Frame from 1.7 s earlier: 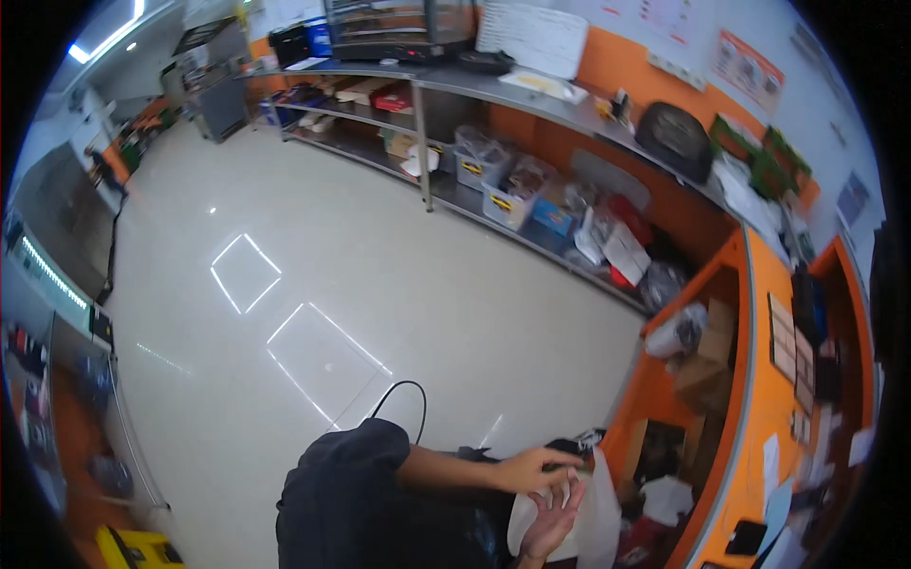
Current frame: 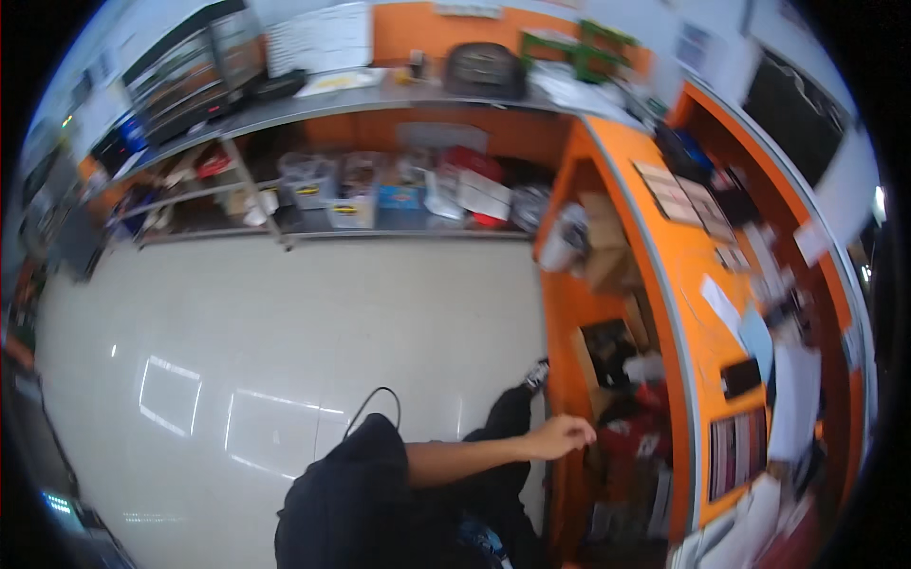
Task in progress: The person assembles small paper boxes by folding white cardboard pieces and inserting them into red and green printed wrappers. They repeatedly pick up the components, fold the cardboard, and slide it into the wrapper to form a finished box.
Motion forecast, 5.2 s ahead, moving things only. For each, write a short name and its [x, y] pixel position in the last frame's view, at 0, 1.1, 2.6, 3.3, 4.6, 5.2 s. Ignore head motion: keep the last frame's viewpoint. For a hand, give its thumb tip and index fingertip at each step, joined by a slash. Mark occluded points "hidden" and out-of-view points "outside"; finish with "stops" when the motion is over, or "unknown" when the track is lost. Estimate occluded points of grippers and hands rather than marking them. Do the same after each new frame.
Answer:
red and green cardboard box, white inside: [726, 541] [616, 466] [604, 492] [567, 396] [493, 404] [621, 502]
left hand: [587, 437]/[590, 437] [560, 463]/[563, 466] [589, 496]/[605, 502] [561, 492]/[563, 489] [520, 431]/[533, 414] [576, 484]/[586, 428]

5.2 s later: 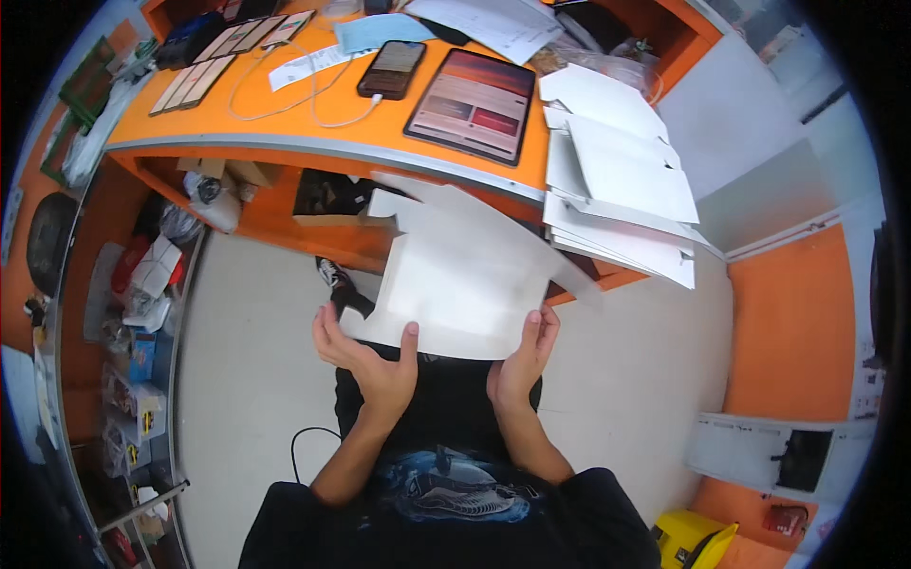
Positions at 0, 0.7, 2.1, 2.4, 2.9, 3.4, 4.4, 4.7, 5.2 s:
red and green cardboard box, white inside: [463, 273] [477, 321] [454, 343] [451, 341] [440, 340] [459, 341] hidden hidden hidden
red and green cardboard box, white inside: [623, 156] [623, 156] [623, 156] [623, 156] [623, 156] [623, 156] [623, 156] [620, 157] [609, 145]
left hand: [406, 327]/[333, 303] [389, 360]/[423, 330] [423, 382]/[426, 344] [404, 361]/[409, 335] [406, 358]/[408, 335] [411, 357]/[413, 333] [323, 201]/[331, 200] [381, 290]/[390, 288] [358, 298]/[365, 296]
right hand: [536, 314]/[532, 304] [460, 317]/[456, 293] [460, 356]/[457, 334] [447, 359]/[439, 338] [440, 360]/[429, 338] [433, 362]/[428, 354] [536, 326]/[539, 312] [639, 232]/[635, 211] [647, 179]/[649, 186]

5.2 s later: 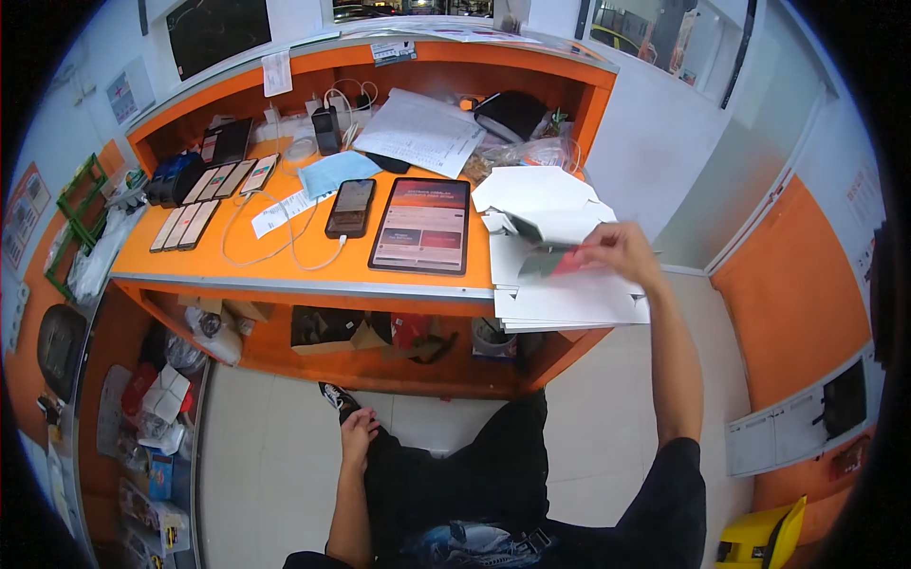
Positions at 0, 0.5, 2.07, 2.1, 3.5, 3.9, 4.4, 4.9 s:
red and green cardboard box, white inside: [548, 228] [530, 179] [416, 408] [420, 405] [363, 418] [345, 425] [354, 467] [348, 462]
left hand: [366, 413]/[372, 411] [350, 392]/[361, 375] [378, 449]/[376, 439] [371, 449]/[364, 437] [389, 436]/[395, 418] [428, 450]/[416, 432] [400, 446]/[383, 424] [396, 446]/[376, 421]
right hand: [584, 247]/[588, 252] [592, 243]/[575, 217] [460, 418]/[473, 437] [459, 419]/[470, 436] [427, 449]/[414, 435] [401, 463]/[385, 433] [382, 448]/[376, 432] [393, 453]/[383, 435]

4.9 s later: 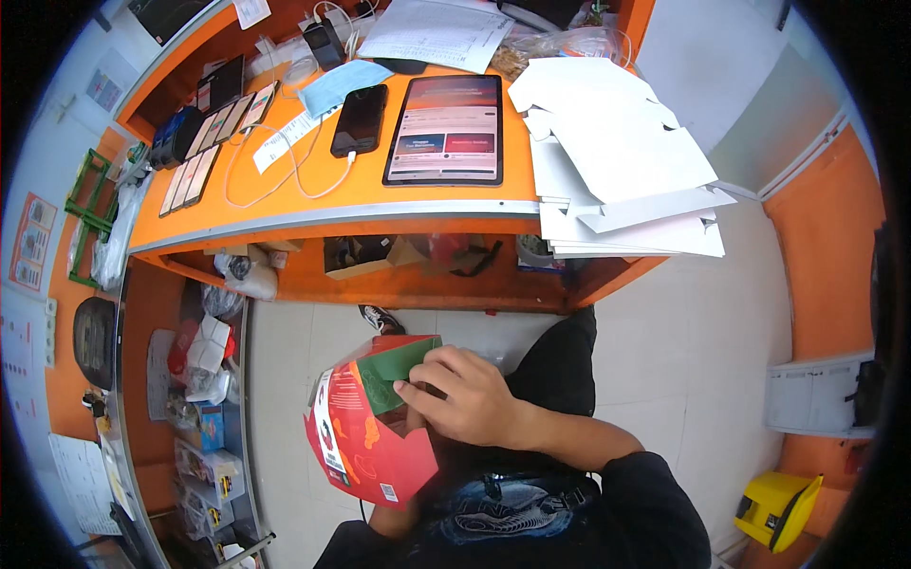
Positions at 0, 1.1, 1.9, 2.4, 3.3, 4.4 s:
red and green cardboard box, white inside: [373, 415] [411, 346] [497, 353] [491, 366] [477, 367] [474, 373]
left hand: [426, 393]/[403, 365] [425, 396]/[383, 359] [420, 404]/[442, 372] [448, 429]/[467, 394] [475, 403]/[464, 359] [455, 397]/[459, 372]
right hand: [420, 406]/[407, 388] [480, 335]/[478, 312] [494, 357]/[481, 327] [476, 373]/[469, 357] [492, 387]/[492, 363] [493, 376]/[488, 362]

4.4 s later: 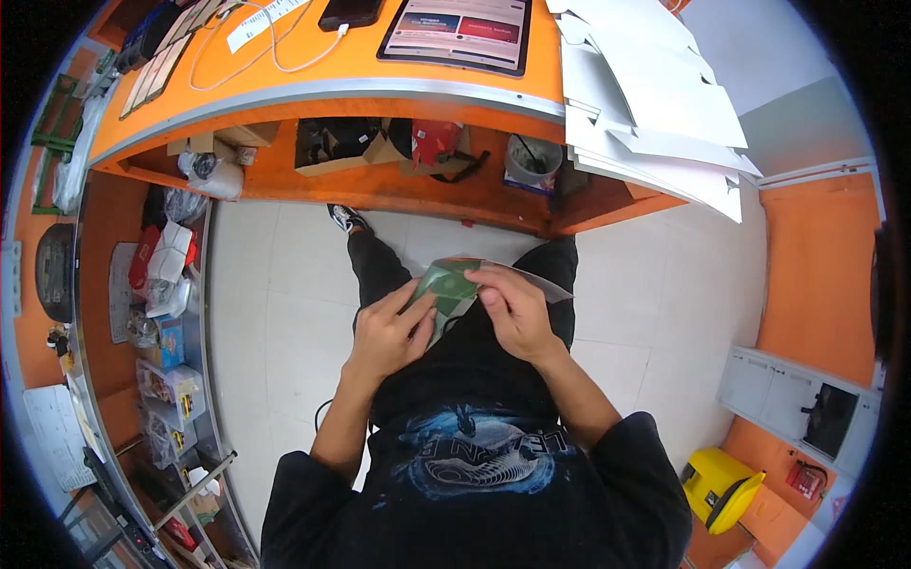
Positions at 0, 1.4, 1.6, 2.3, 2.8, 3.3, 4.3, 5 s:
red and green cardboard box, white inside: [470, 289] [349, 194] [373, 133] stops
red and green cardboard box, white inside: [659, 83] [659, 83] [659, 83] [653, 55] [565, 36] [428, 202] [427, 261] [433, 240]
left hand: [430, 312]/[438, 283] [332, 228]/[332, 229] [335, 172]/[348, 179] [367, 236]/[372, 231] [328, 235]/[356, 172] [380, 288]/[392, 268] [347, 273]/[364, 294] [361, 291]/[343, 281]
right hand: [478, 292]/[474, 275] [469, 317]/[461, 291] [536, 283]/[538, 266] [701, 96]/[703, 102] [618, 223]/[622, 175] [486, 366]/[494, 354] [472, 311]/[495, 324] [465, 298]/[484, 302]

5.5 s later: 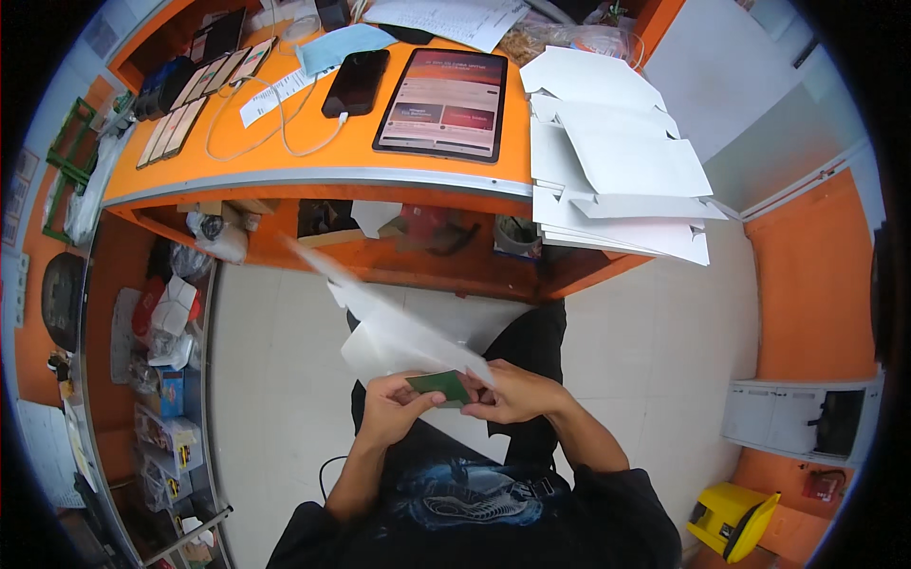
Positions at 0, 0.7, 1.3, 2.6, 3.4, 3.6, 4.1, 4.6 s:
red and green cardboard box, white inside: [416, 349] [375, 314] [360, 344] [371, 399] [364, 396] [361, 382] [449, 301] [501, 330]
left hand: [435, 392]/[435, 377] [361, 358]/[352, 323] [379, 367]/[382, 347] [432, 403]/[416, 365] [384, 410]/[381, 352] [403, 410]/[393, 351] [385, 353]/[332, 321] [407, 381]/[430, 353]
right hand: [466, 420]/[458, 383] [466, 388]/[429, 392] [441, 394]/[429, 365] [420, 392]/[411, 380] [410, 396]/[402, 360] [420, 372]/[419, 343] [525, 335]/[530, 314] [493, 349]/[485, 305]

